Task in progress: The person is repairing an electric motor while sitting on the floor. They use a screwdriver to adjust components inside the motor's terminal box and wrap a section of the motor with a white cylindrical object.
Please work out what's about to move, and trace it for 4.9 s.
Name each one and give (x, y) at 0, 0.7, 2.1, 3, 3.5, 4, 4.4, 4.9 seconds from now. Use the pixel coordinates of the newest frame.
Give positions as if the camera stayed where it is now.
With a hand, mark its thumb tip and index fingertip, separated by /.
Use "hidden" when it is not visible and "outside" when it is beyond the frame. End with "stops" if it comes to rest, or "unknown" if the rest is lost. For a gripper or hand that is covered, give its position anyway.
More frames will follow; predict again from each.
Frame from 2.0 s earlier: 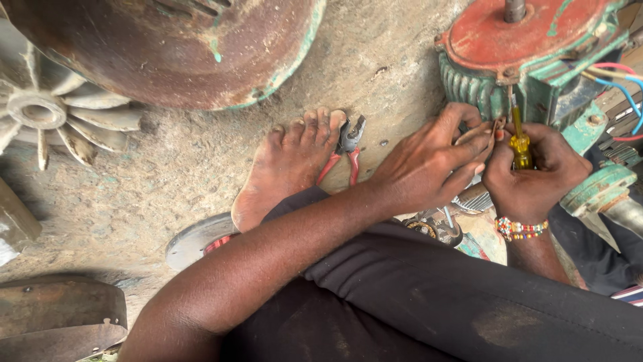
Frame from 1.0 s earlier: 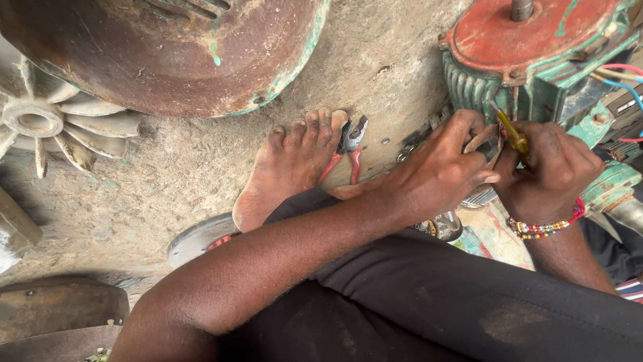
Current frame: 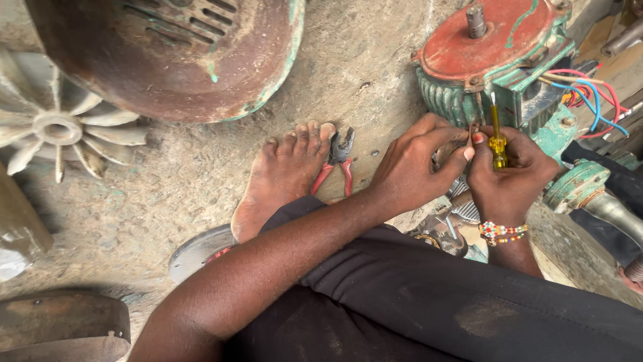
yellow-handled screwdriver: (497, 141) (496, 141) (492, 155) (492, 154) (494, 150) (494, 154) (489, 151) (495, 150)
rusty metal clamp bracket: (455, 148) (458, 149) (458, 150) (467, 143) (469, 140) stops

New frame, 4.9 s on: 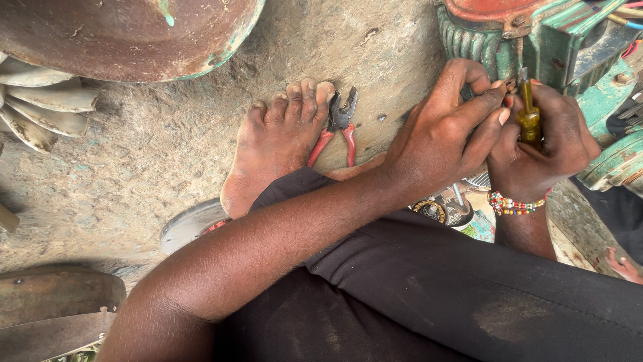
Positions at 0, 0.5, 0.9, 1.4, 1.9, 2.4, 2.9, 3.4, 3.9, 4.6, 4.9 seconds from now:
yellow-handled screwdriver: (528, 114) (516, 120) (507, 124) (508, 114) (510, 121) (548, 148) (553, 146) (544, 120) stops
rusty metal clamp bracket: (502, 97) (494, 100) (488, 105) (494, 101) (499, 106) (499, 109) (498, 107) (494, 106) (492, 109) (483, 112) (482, 112)
left hand: (503, 116)/(501, 98) (498, 122)/(494, 108) (501, 121)/(506, 95) (507, 122)/(514, 105) (514, 133)/(533, 104) (505, 124)/(527, 93) (502, 122)/(525, 91) (500, 118)/(520, 86) (506, 123)/(506, 89) (500, 123)/(496, 87) (496, 123)/(495, 88)
right hand: (520, 101)/(522, 91) (510, 109)/(519, 103) (511, 113)/(522, 104) (517, 121)/(529, 106) (513, 131)/(525, 117) (534, 152)/(547, 135) (539, 144)/(549, 129) (545, 137)/(565, 131) (542, 142)/(576, 122) (541, 141)/(580, 126) (532, 139)/(584, 121)

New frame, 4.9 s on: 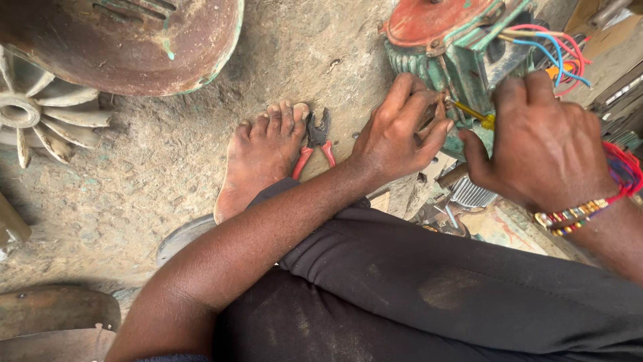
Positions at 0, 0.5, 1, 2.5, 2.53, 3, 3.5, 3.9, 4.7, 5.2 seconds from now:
yellow-handled screwdriver: (479, 117) (478, 113) (480, 115) (491, 115) (492, 115) (474, 113) (478, 107) (475, 111) (484, 105) (516, 115)
left hand: (444, 122)/(437, 92) (421, 137)/(417, 96) (159, 154)/(150, 142) (170, 170)/(151, 152) (171, 170)/(152, 153) (171, 165)/(151, 150) (170, 163)/(150, 151) (169, 162)/(150, 146) (169, 159)/(149, 148) (167, 165)/(150, 153)
right hand: (474, 132)/(513, 113) (476, 127)/(513, 112) (482, 128)/(513, 122) (484, 122)/(509, 118) (486, 125)/(512, 119) (489, 114)/(504, 126) (487, 104)/(493, 127) (479, 124)/(503, 126) (492, 119)/(511, 134) (504, 124)/(512, 114)

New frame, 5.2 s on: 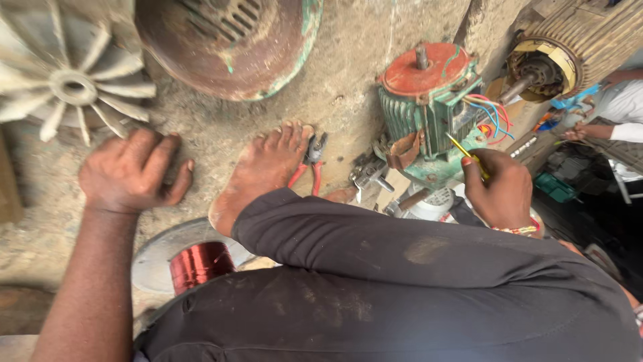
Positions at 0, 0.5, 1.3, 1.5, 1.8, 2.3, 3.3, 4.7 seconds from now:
yellow-handled screwdriver: (470, 157) (464, 166) (439, 156) (440, 150) (442, 157) (443, 162) (448, 169) hidden
left hand: (185, 152)/(173, 138) (178, 138)/(169, 133) (180, 137)/(174, 131) (184, 142)/(174, 132) (181, 142)/(169, 134) (184, 147)/(169, 134) (185, 148)/(172, 133) (165, 108)/(151, 70)
right hand: (463, 162)/(467, 157) (458, 169)/(465, 160) (443, 168)/(452, 169) (444, 157)/(448, 166) (446, 174)/(455, 171) (444, 174)/(454, 170) (445, 169)/(457, 171) (415, 157)/(418, 160)

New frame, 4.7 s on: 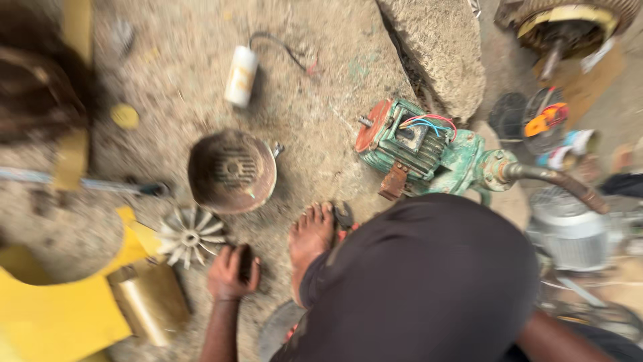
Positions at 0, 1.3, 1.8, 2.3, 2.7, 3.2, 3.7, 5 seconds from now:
rusty metal clamp bracket: (394, 182) (394, 182) (394, 182) (394, 182) (394, 182) (409, 197) (409, 194) (412, 186)
white cylindrical capacitor: (241, 76) (378, 215) (428, 235) (474, 254) (489, 243) (595, 223) stops
left hand: (256, 256)/(245, 242) (344, 231)/(346, 211) (331, 244)/(341, 236) (364, 230)/(363, 210) (407, 222)/(409, 203) (412, 213)/(414, 206) (415, 204)/(416, 199) (425, 184)/(422, 184)
right hand: (416, 204)/(427, 204) (374, 234)/(376, 216) (435, 233)/(425, 222) (464, 227)/(442, 232) (451, 222)/(440, 231) (418, 227)/(425, 210) (409, 214)/(419, 212) (419, 198)/(424, 200)

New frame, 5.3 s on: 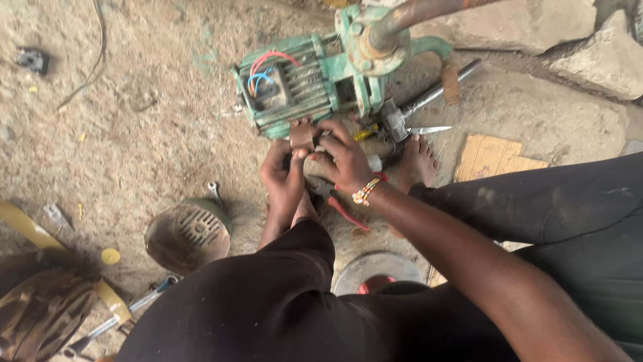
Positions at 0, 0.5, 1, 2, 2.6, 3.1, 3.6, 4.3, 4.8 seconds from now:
white cylindrical capacitor: (372, 163) (372, 163) (359, 168) (332, 142) (330, 145) (343, 190) (361, 215) stops
left hand: (304, 149)/(303, 150) (298, 145)/(302, 147) (303, 138)/(307, 135) (289, 149)/(288, 138) (296, 145)/(302, 142) (297, 136)/(303, 137) (292, 133)/(305, 135) stops
right hand: (312, 156)/(319, 143) (332, 156)/(333, 138) (355, 179)/(358, 147) (344, 158)/(332, 125) (348, 162)/(335, 128) (358, 205)/(344, 181) (328, 168)/(331, 150) (312, 159)/(313, 153) (318, 145)/(318, 142)

